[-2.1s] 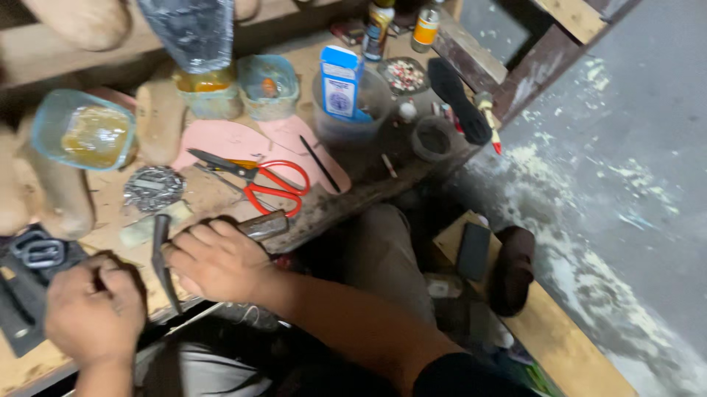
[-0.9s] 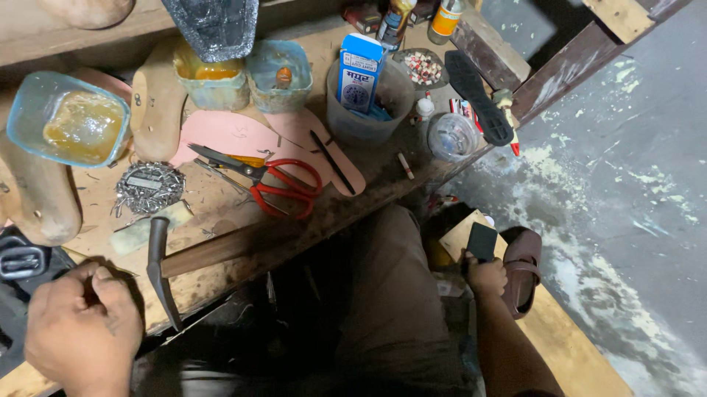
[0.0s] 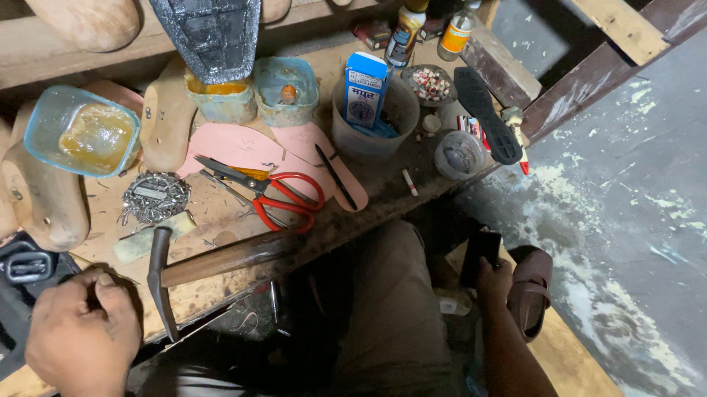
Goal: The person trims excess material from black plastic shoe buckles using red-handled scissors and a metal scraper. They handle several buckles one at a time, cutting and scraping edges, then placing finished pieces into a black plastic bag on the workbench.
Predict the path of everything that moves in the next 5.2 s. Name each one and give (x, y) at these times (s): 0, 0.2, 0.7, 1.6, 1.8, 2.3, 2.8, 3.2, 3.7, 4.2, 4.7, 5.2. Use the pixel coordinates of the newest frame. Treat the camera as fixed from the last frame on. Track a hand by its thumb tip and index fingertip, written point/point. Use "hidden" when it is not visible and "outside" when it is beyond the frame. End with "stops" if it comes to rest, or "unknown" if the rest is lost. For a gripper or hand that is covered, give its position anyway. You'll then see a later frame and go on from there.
black smartphone: (481, 258) (444, 258) (436, 255) (483, 267) (484, 267) (479, 268) (481, 265) (484, 266) (479, 274) stops
left hand: (101, 293)/(104, 290) (99, 298)/(102, 291) (108, 283)/(110, 280) (96, 282)/(92, 282) (95, 283)/(97, 281) (93, 274)/(99, 298) (92, 277)/(95, 308) (93, 285)/(99, 314) (90, 300)/(92, 294) (87, 299)/(92, 297) (87, 292)/(85, 293) (90, 289)/(89, 282)
right hand: (479, 247)/(495, 246) (447, 255)/(457, 239) (436, 251)/(442, 240) (513, 249)/(491, 259) (475, 251)/(493, 263) (443, 274)/(507, 265) (453, 273)/(507, 260) (457, 271)/(513, 263) (376, 259)/(392, 269) (165, 351)/(156, 328) (155, 339)/(140, 312) (152, 323)/(140, 294)

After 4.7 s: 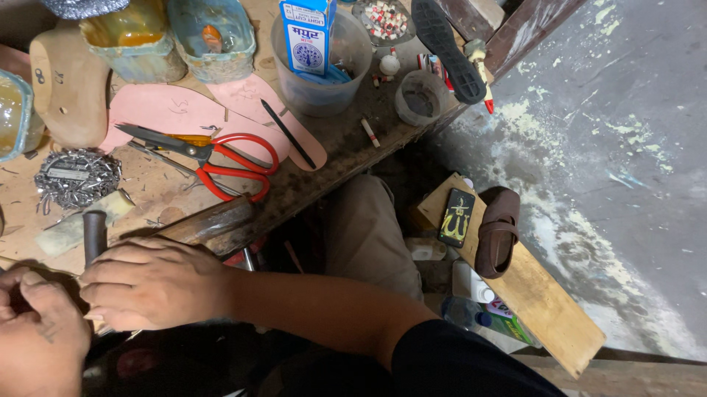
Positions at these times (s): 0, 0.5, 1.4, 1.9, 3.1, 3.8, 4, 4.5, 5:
red-handled scissors: (202, 154) (202, 154) (202, 154) (202, 154) (209, 147) (193, 210) (154, 310) (126, 380) (140, 368)
left hand: (35, 282)/(35, 283) (28, 278)/(26, 271) outside outside outside outside outside outside outside
right hand: (114, 321)/(89, 296) (107, 305)/(86, 278) (105, 251)/(113, 234) (103, 254)/(117, 241) (236, 161)/(235, 137) (218, 223)/(202, 198) (189, 315)/(171, 310) (172, 367)/(153, 385) (179, 372)/(171, 371)

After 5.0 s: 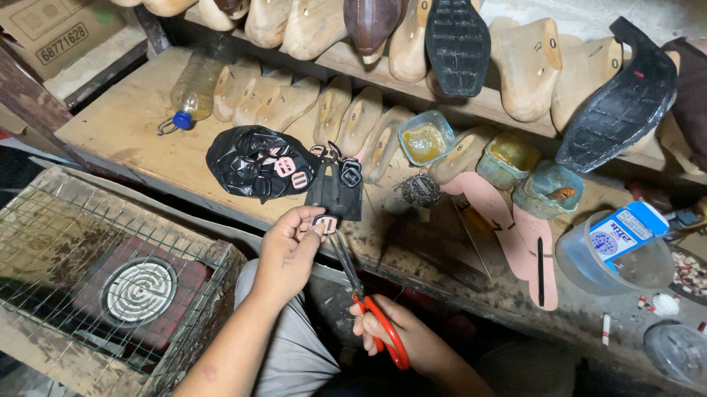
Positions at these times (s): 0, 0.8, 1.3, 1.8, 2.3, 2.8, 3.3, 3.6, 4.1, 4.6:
red-handled scissors: (361, 296) (354, 280) (351, 285) (349, 284) (353, 292) (354, 282) (355, 276) (350, 271) (350, 272) (358, 283)
left hand: (320, 229)/(324, 212) (328, 231)/(331, 229) (328, 228)/(331, 226) (327, 230)/(331, 227) (313, 231)/(308, 216) (314, 233)/(313, 222) (321, 225)/(322, 222) (321, 222)/(322, 221) (320, 223)/(322, 220) (313, 219)/(312, 219)
right hand: (366, 319)/(353, 313) (355, 284)/(344, 303) (348, 294)/(343, 309) (342, 294)/(345, 313) (359, 308)/(347, 315) (360, 295)/(347, 305) (357, 288)/(351, 301) (347, 284)/(350, 301) (345, 286)/(348, 298) (359, 298)/(354, 309)

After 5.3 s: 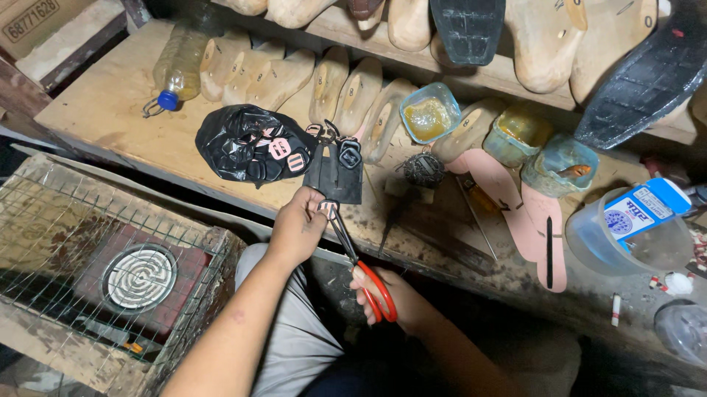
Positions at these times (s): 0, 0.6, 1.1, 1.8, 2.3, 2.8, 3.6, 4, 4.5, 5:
red-handled scissors: (357, 262) (344, 257) (340, 260) (349, 266) (346, 262) stops
left hand: (322, 212)/(323, 204) (320, 212)/(321, 201) (321, 208)/(317, 199) (314, 207)/(308, 195) (312, 210)/(312, 201) (319, 207)/(318, 201) stops
right hand: (359, 273)/(355, 288) (348, 265)/(337, 281) (337, 273)/(334, 287) (344, 278)/(348, 291) (351, 271)/(341, 287) (346, 276)/(349, 288) (344, 268)/(346, 283) (347, 276)/(346, 285) (344, 271)/(349, 285) (340, 271)/(346, 286)

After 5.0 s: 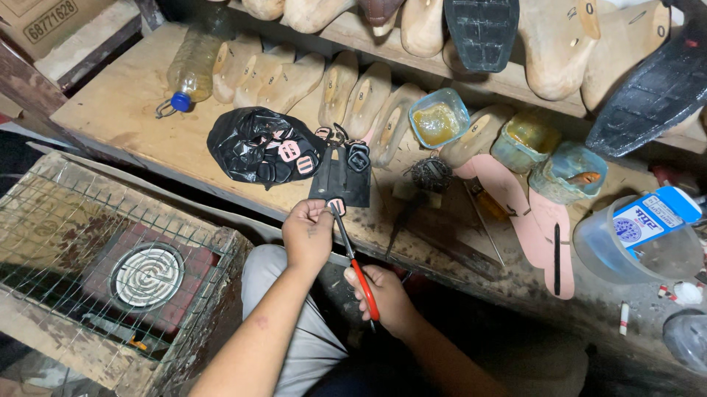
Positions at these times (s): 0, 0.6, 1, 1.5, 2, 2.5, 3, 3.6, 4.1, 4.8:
red-handled scissors: (353, 260) (355, 265) (370, 272) (381, 268) (371, 281) (373, 275) (367, 271) (364, 272) (359, 276) (358, 281)
black buckle with pink backing: (336, 206) (337, 207) (337, 213) (331, 215) (327, 212) (331, 211) (325, 213) (322, 211) (323, 219) (325, 220)
left hand: (328, 209)/(327, 205) (328, 208)/(326, 203) (327, 211)/(329, 205) (318, 214)/(324, 206) (321, 213)/(323, 202) (316, 212)/(321, 210) (312, 210)/(315, 202) (308, 211)/(311, 206) (306, 212)/(312, 215) (307, 214)/(314, 217)
right hand: (347, 273)/(353, 289) (350, 279)/(355, 293) (376, 285)/(364, 294) (388, 284)/(369, 287) (383, 296)/(360, 300) (373, 295)/(364, 289) (370, 290)/(362, 288) (369, 287)/(360, 295) (361, 292)/(360, 303) (357, 297)/(365, 311)

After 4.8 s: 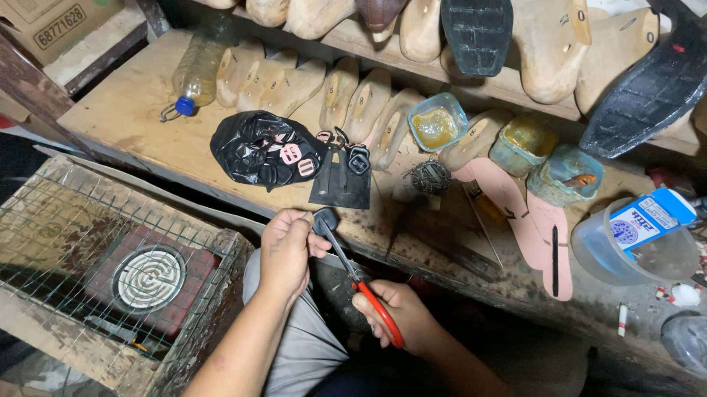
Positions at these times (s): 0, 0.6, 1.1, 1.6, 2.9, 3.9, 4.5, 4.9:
red-handled scissors: (358, 282) (362, 288) (369, 283) (368, 286) (367, 289) (369, 286) (376, 286) (373, 278)
right hand: (356, 297)/(365, 312) (358, 308)/(361, 314) (371, 300)/(364, 305) (367, 302)/(367, 311) (366, 310)/(372, 317) (378, 300)/(365, 308) (368, 306)/(386, 303) (368, 305)/(392, 296)

